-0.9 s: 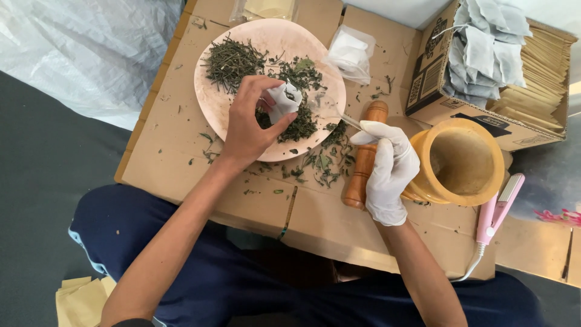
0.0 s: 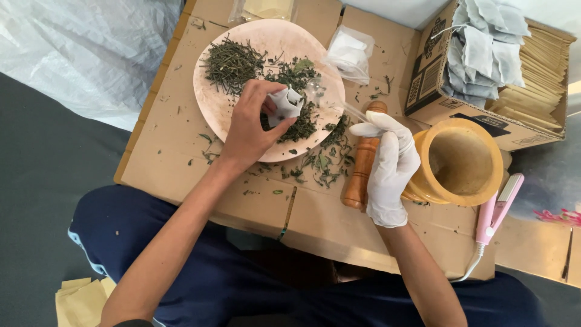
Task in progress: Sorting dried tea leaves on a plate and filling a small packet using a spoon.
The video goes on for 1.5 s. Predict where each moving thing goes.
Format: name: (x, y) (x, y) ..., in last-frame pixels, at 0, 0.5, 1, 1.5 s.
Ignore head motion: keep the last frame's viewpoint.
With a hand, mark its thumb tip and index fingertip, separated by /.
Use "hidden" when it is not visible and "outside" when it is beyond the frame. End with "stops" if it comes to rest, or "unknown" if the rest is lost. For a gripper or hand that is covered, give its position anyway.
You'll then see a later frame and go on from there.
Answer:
small white tea bag: (286, 104) (286, 104) (267, 102) (280, 97)
clear plastic spoon: (338, 103) (323, 115) stops
left hand: (294, 117)/(285, 89) (295, 116)/(287, 88) (274, 117)/(268, 91) (288, 113)/(277, 87)
right hand: (391, 132)/(373, 116) (365, 143)/(345, 129) (351, 128)/(335, 118) (364, 124)/(342, 113)

